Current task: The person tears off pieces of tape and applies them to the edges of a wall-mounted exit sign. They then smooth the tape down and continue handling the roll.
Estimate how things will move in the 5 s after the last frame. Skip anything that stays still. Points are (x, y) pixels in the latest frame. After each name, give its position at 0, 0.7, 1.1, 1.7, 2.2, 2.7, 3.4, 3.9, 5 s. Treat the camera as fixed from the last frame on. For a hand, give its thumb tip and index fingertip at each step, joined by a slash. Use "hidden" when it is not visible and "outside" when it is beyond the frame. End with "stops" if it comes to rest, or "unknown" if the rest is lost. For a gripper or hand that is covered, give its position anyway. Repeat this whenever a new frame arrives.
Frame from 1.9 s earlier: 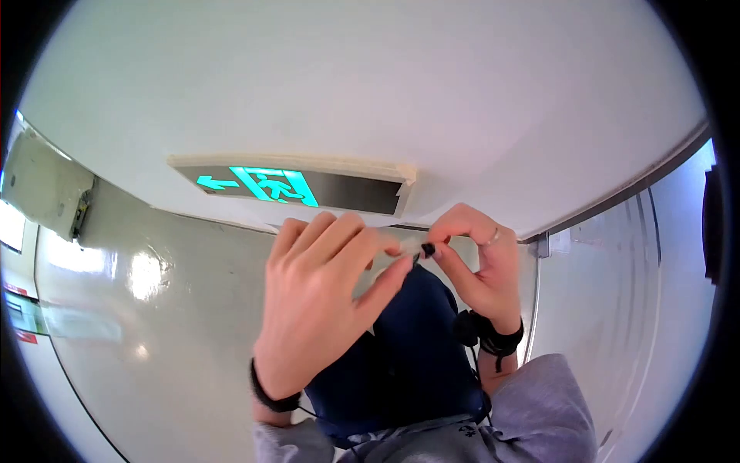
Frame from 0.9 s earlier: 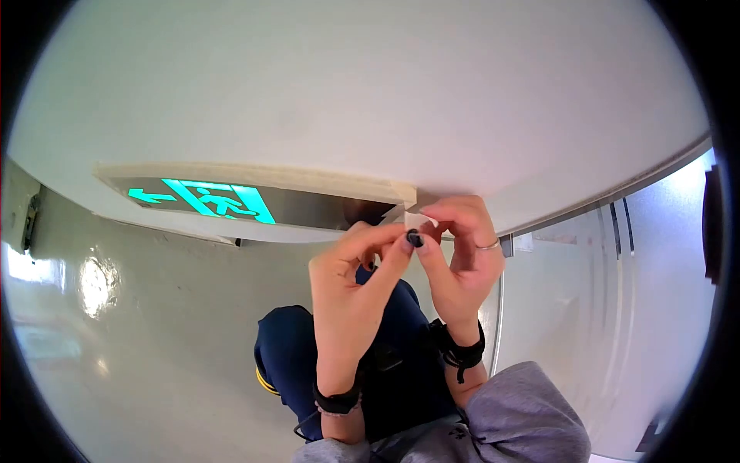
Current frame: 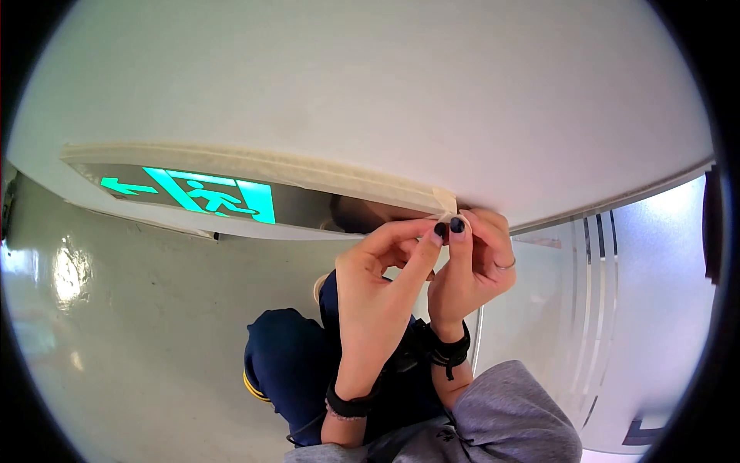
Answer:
short strip of masking tape: (449, 216) (445, 217) (465, 214) (448, 214) (434, 232) (431, 237) (433, 251) (435, 240) (429, 241)
left hand: (436, 232)/(435, 223) (427, 233)/(425, 221) (431, 231)/(429, 235) (412, 229)/(404, 231) (408, 247)/(400, 244) (408, 256)/(400, 254) (402, 267)/(393, 259) (394, 272)/(387, 263) (400, 278)/(392, 269)
right hand: (446, 221)/(460, 211) (442, 218)/(456, 215) (460, 212)/(457, 202) (453, 207)/(466, 189) (442, 225)/(463, 221) (445, 221)/(466, 219) (449, 269)/(464, 250) (444, 260)/(456, 210) (424, 266)/(456, 210)

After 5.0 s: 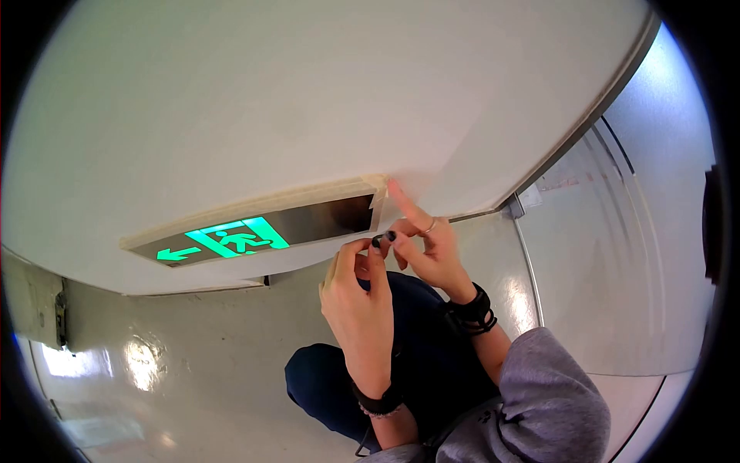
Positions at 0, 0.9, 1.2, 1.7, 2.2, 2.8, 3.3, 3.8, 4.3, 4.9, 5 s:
left hand: (376, 247)/(370, 243) (383, 266)/(374, 261) (381, 271)/(373, 271) (380, 269)/(369, 269) (365, 275)/(353, 277) (369, 286)/(356, 282) (379, 285)/(367, 280) (381, 286)/(367, 283) (391, 296)/(377, 291) (391, 299)/(376, 300) (390, 299)/(374, 296)
right hand: (394, 232)/(391, 178) (407, 241)/(400, 198) (391, 190)/(392, 182) (395, 180)/(394, 182) (399, 183)/(398, 185) (398, 191)/(395, 183) (396, 195)/(398, 190) (389, 179)/(396, 184) (387, 181)/(392, 182) (405, 198)/(381, 180) (389, 207)/(364, 188)

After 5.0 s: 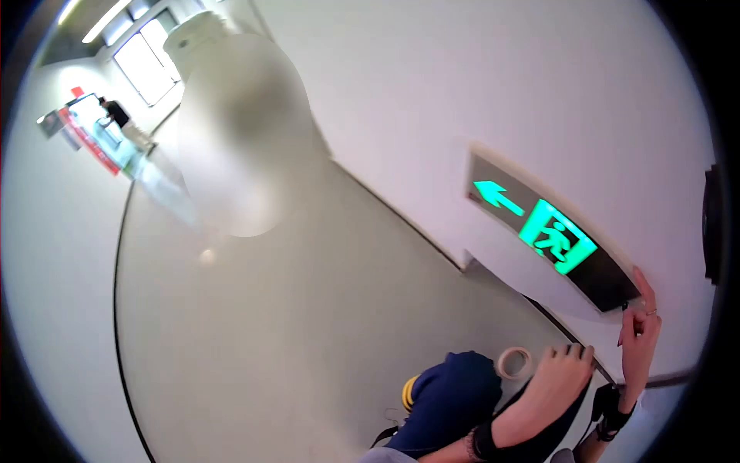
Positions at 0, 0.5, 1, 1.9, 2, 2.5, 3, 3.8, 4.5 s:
left hand: (586, 363)/(580, 353) (565, 349)/(559, 326) (553, 359)/(551, 315) (560, 365)/(560, 337) (560, 365)/(560, 336) (562, 368)/(563, 341) (564, 369)/(566, 341) (562, 363)/(562, 336) (570, 366)/(568, 347)
right hand: (630, 311)/(630, 287) (544, 244)/(553, 185) (521, 232)/(534, 169) (548, 247)/(569, 204) (552, 243)/(574, 203) (530, 270)/(533, 238) (536, 263)/(539, 228) (531, 269)/(529, 251) (536, 306)/(545, 249)

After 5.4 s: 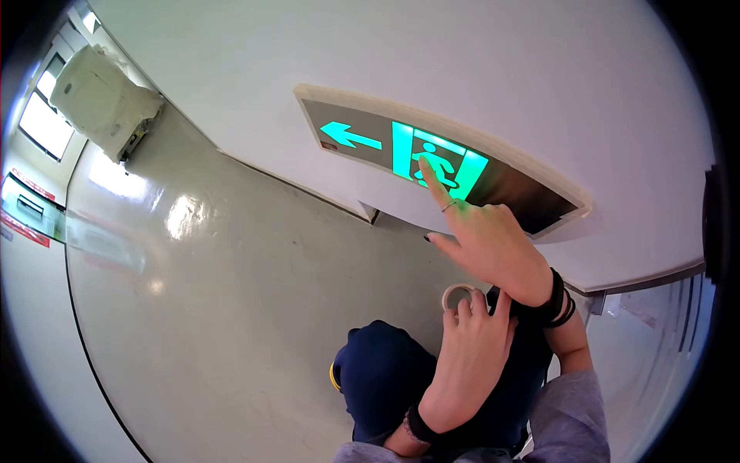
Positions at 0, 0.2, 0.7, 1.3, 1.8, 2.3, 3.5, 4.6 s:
left hand: (507, 316)/(500, 290) (507, 316)/(501, 288) (512, 315)/(504, 281) (514, 314)/(506, 282) (514, 315)/(505, 282) (328, 319)/(335, 310) (402, 223)/(366, 219) (398, 223)/(371, 218)
right hand: (440, 234)/(432, 156) (445, 237)/(432, 158) (447, 238)/(433, 156) (446, 239)/(433, 156) (445, 240)/(433, 158) (448, 239)/(438, 160) (451, 249)/(434, 186) (457, 265)/(434, 197)

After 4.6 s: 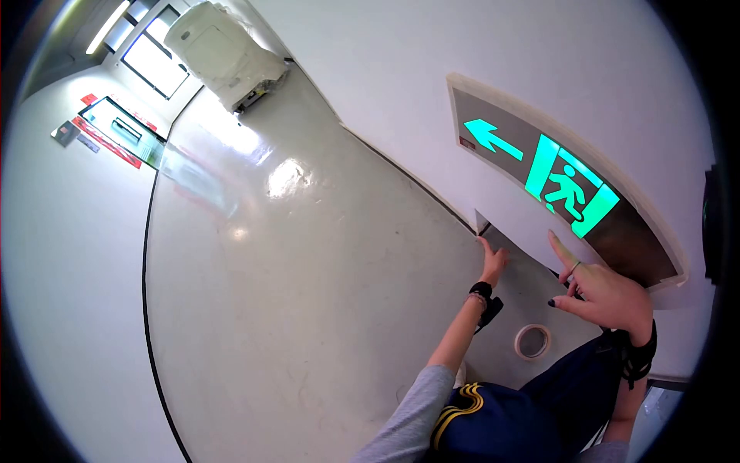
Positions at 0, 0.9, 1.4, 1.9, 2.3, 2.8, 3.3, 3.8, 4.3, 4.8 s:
roll of beige masking tape: (532, 341) (532, 341) (532, 341) (534, 340) (534, 340) (513, 342) (506, 337) (517, 348) (528, 346) (523, 345)
left hand: (503, 246)/(478, 233) (501, 245)/(477, 231) (500, 248)/(477, 233) (524, 346)/(532, 337) (519, 349)/(524, 346) (512, 342)/(508, 344) (506, 327)/(505, 331) (510, 358)/(517, 351) (514, 365)/(521, 351) (515, 337)/(528, 340)
right hand: (558, 306)/(557, 230) (562, 306)/(560, 242) (563, 303)/(560, 246) (583, 350)/(581, 295) (612, 407)/(611, 347) (524, 357)/(529, 331) (512, 339)/(512, 327) (524, 343)/(521, 330) (533, 338)/(529, 328) (530, 338)/(527, 329)

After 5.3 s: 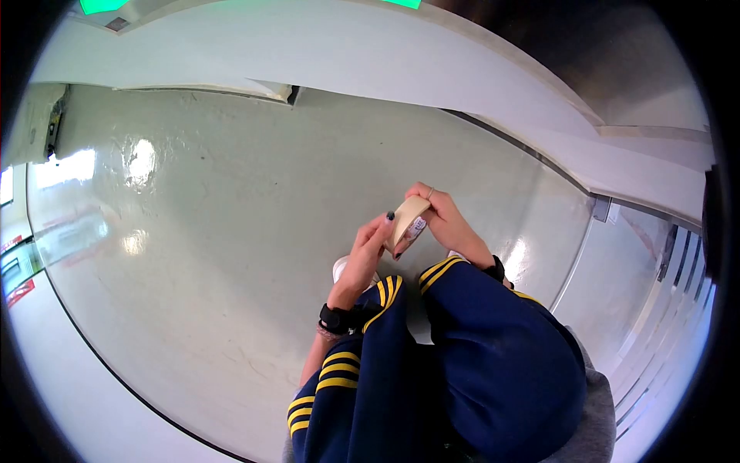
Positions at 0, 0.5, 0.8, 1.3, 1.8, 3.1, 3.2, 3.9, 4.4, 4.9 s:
roll of beige masking tape: (407, 225) (399, 226) (393, 229) (392, 234) (382, 240) (386, 237) (383, 236) (377, 246) (378, 251) (384, 251)
left hand: (386, 214)/(404, 224) (392, 219)/(416, 232) (379, 214)/(401, 233) (379, 215)/(397, 235) (380, 216)/(398, 232) (371, 215)/(382, 240) (365, 211)/(377, 244) (359, 211)/(372, 247) (369, 221)/(377, 250) (374, 227)/(390, 241)
right hand: (420, 208)/(407, 199) (418, 208)/(408, 201) (413, 211)/(403, 207) (410, 213)/(402, 207) (408, 212)/(400, 206) (402, 219)/(395, 213) (402, 218)/(395, 213) (400, 223)/(391, 216) (402, 218)/(394, 212) (403, 216)/(396, 211)

